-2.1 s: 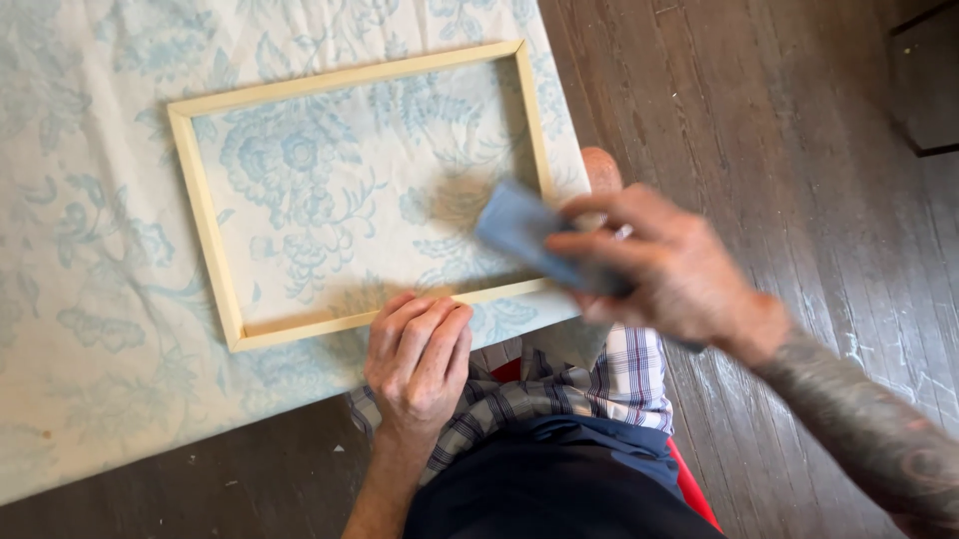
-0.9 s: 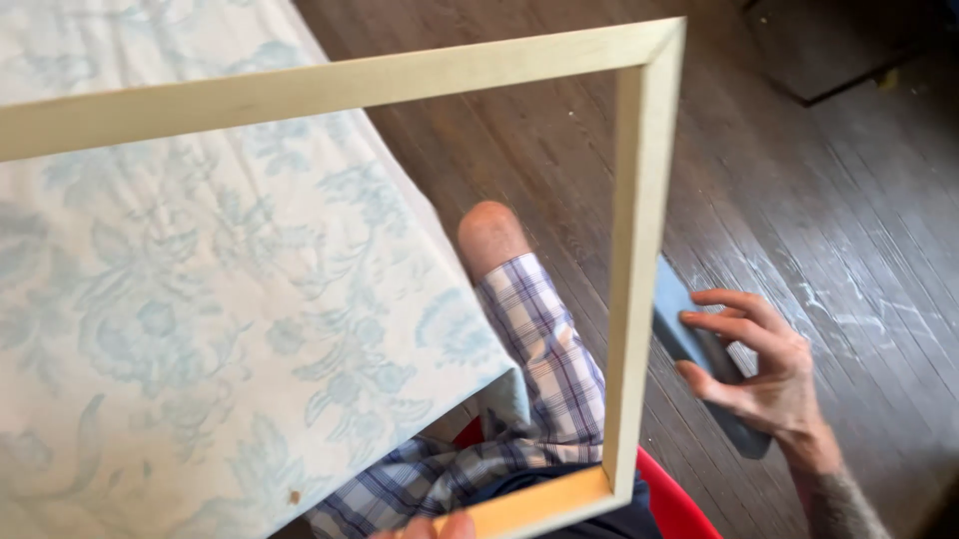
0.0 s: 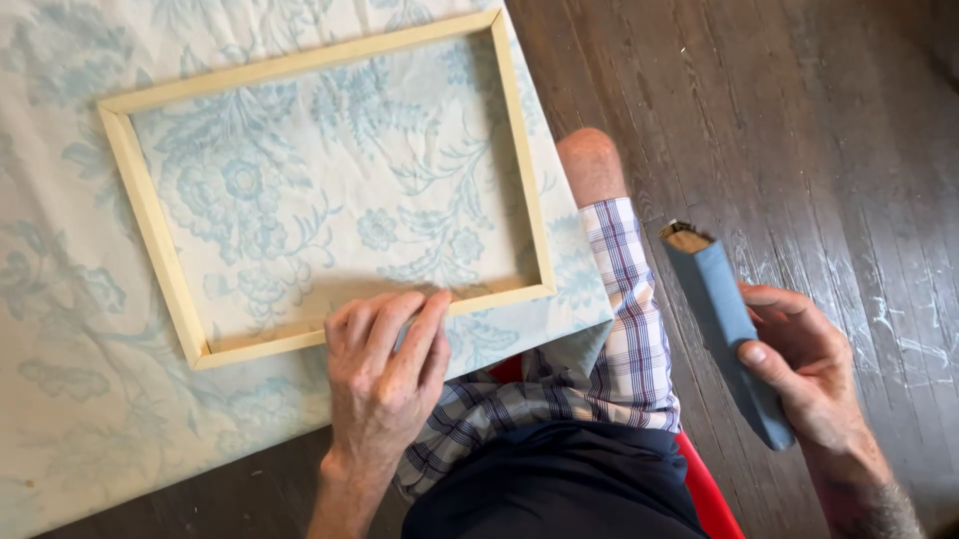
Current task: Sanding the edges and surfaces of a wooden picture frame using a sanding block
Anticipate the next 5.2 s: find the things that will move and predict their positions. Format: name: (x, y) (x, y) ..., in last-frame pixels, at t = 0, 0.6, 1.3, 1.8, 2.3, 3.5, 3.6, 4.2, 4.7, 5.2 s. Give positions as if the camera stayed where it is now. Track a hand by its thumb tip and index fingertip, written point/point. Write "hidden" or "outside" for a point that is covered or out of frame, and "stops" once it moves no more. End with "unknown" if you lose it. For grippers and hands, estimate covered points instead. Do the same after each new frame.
light wooden picture frame: (336, 192) (335, 184) (363, 196) (375, 165) (376, 167) (359, 172) (359, 175) (358, 176) (353, 172) (351, 172)
blue sanding block: (730, 335) (744, 306) (775, 306) (726, 306) (688, 285) (580, 273) (539, 290) (541, 290) (588, 284) (554, 326)
left hand: (444, 316)/(444, 291) (526, 306)/(537, 282) (534, 284)/(532, 233) (494, 334)/(504, 307) (481, 318)/(485, 308) (452, 325)/(464, 329) (450, 332)/(460, 333) stops
right hand: (749, 350)/(742, 298) (789, 307)/(739, 266) (824, 318)/(764, 258) (760, 325)/(731, 259) (689, 327)/(693, 261) (564, 324)/(554, 287) (542, 343)/(527, 302) (543, 342)/(530, 299) (571, 330)/(558, 291) (568, 357)/(548, 315)

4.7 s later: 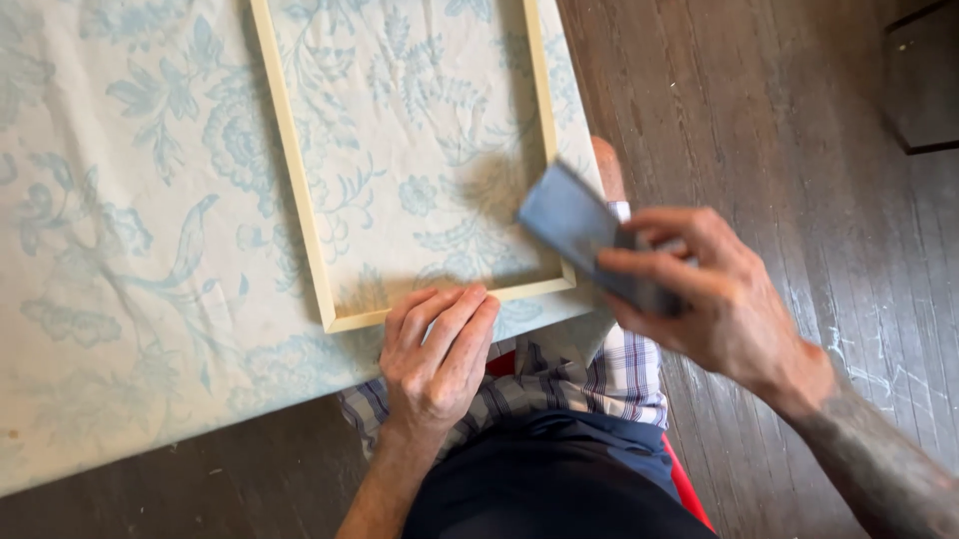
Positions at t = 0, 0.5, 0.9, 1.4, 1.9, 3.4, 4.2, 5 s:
blue sanding block: (619, 262) (582, 302) (622, 263) (580, 304) (583, 268) (586, 260) (610, 292) (561, 271)
right hand: (597, 306)/(592, 266) (592, 332)/(580, 289) (600, 308)/(595, 269) (594, 338)/(580, 296) (583, 317)/(575, 270) (578, 318)/(573, 264) (596, 330)/(589, 283) (562, 325)/(550, 272)

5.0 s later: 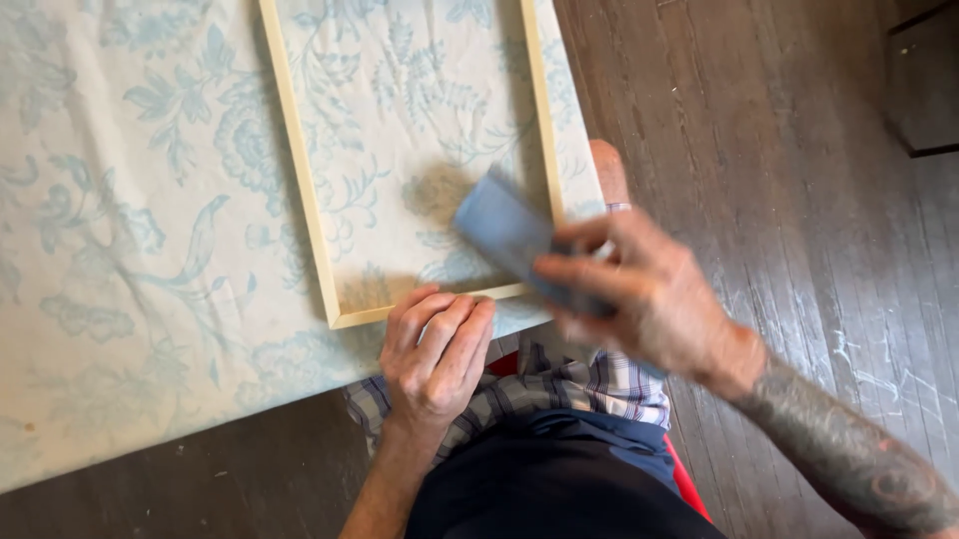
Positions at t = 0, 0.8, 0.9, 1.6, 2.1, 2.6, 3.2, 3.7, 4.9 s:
light wooden picture frame: (415, 138) (412, 140) (410, 141) (408, 136) (423, 143) (460, 137) (426, 140) (413, 151) (421, 150)
blue sanding block: (560, 269) (614, 264) (567, 262) (572, 302) (778, 317) (801, 323) (755, 323) (742, 324) (552, 281)
left hand: (490, 301)/(487, 305) (487, 299)/(486, 304) (486, 300)/(485, 306) (478, 307)/(476, 312) (487, 317)/(493, 292) (571, 453)/(573, 415) (487, 315)/(498, 298) (510, 314)/(516, 292) (490, 303)/(502, 300)
right hand: (563, 322)/(550, 270) (598, 316)/(584, 266) (567, 320)/(556, 269) (580, 342)/(567, 293) (754, 348)/(782, 307) (776, 334)/(814, 302) (741, 338)/(770, 308) (730, 342)/(758, 308) (549, 325)/(549, 283)

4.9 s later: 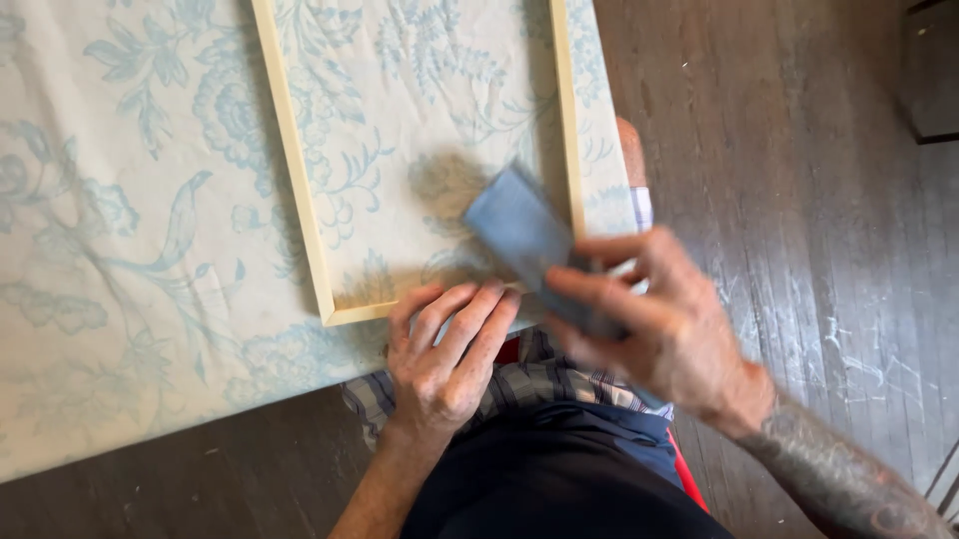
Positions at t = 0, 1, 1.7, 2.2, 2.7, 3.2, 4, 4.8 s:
blue sanding block: (566, 277) (603, 302) (626, 254) (588, 306) (567, 268) (621, 266) (579, 302) (611, 252)
right hand: (561, 323)/(564, 280) (600, 335)/(594, 286) (601, 313)/(601, 259) (598, 315)/(596, 280) (554, 316)/(557, 261) (592, 316)/(592, 266) (578, 341)/(572, 293) (600, 313)/(595, 255)

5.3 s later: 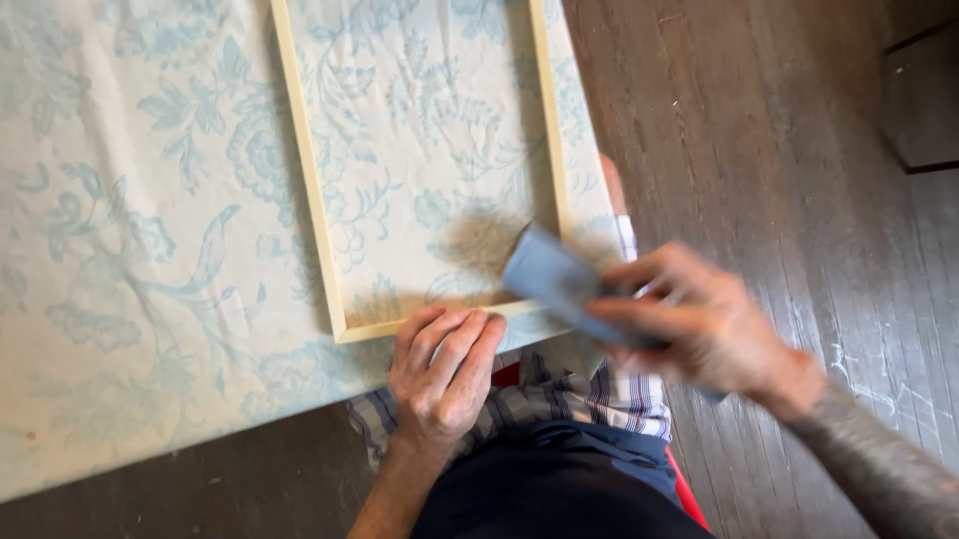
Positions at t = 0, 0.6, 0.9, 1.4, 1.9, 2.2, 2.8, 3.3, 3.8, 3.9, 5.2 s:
blue sanding block: (611, 311) (608, 317) (604, 315) (579, 295) (629, 291) (626, 287) (632, 293) (580, 312) (780, 339) (779, 336) (750, 341)
left hand: (490, 313)/(501, 319) (491, 315)/(501, 320) (489, 313)/(500, 321) (493, 312)/(500, 319) (490, 310)/(498, 318) (492, 313)/(492, 328) (489, 315)/(490, 332) (493, 318)/(490, 327) (597, 367)/(600, 353) (611, 384)/(611, 376) (588, 281)/(596, 246)
right hand: (602, 342)/(593, 295) (603, 344)/(593, 300) (602, 348)/(591, 301) (579, 344)/(570, 296) (605, 334)/(600, 289) (611, 335)/(603, 284) (616, 334)/(607, 289) (584, 357)/(573, 314) (765, 346)/(793, 313) (761, 345)/(790, 313) (734, 354)/(763, 325)

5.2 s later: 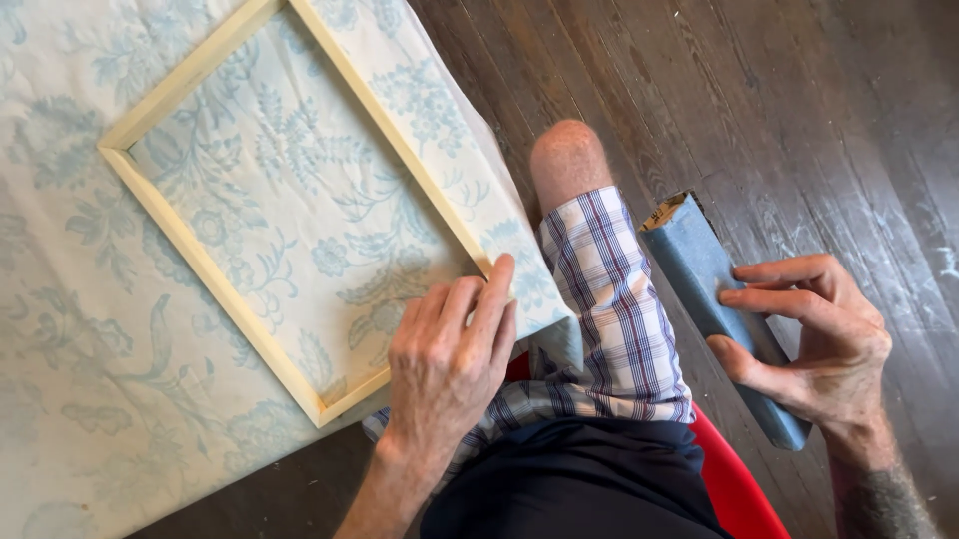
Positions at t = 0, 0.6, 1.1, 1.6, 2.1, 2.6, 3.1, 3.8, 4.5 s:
light wooden picture frame: (307, 210) (322, 211) (349, 245) (403, 269) (339, 242) (372, 282) (371, 268) (361, 269) (367, 283)
blue sanding block: (725, 320) (693, 329) (650, 313) (594, 227) (557, 238) (592, 293) (594, 269) (582, 282) (482, 84)
left hand: (510, 298)/(503, 263) (484, 283)/(496, 233) (463, 156)/(477, 150) (420, 128)/(424, 106) (406, 123)/(402, 92) (414, 123)/(407, 102) (568, 327)/(527, 232) (561, 328)/(515, 206) (566, 341)/(514, 205)
right hand: (711, 337)/(736, 301) (704, 339)/(695, 299) (670, 296)/(646, 256) (610, 208)/(590, 175) (564, 241)/(557, 203) (594, 292)/(585, 243) (601, 267)/(584, 226) (592, 286)/(567, 227) (496, 105)/(492, 38)

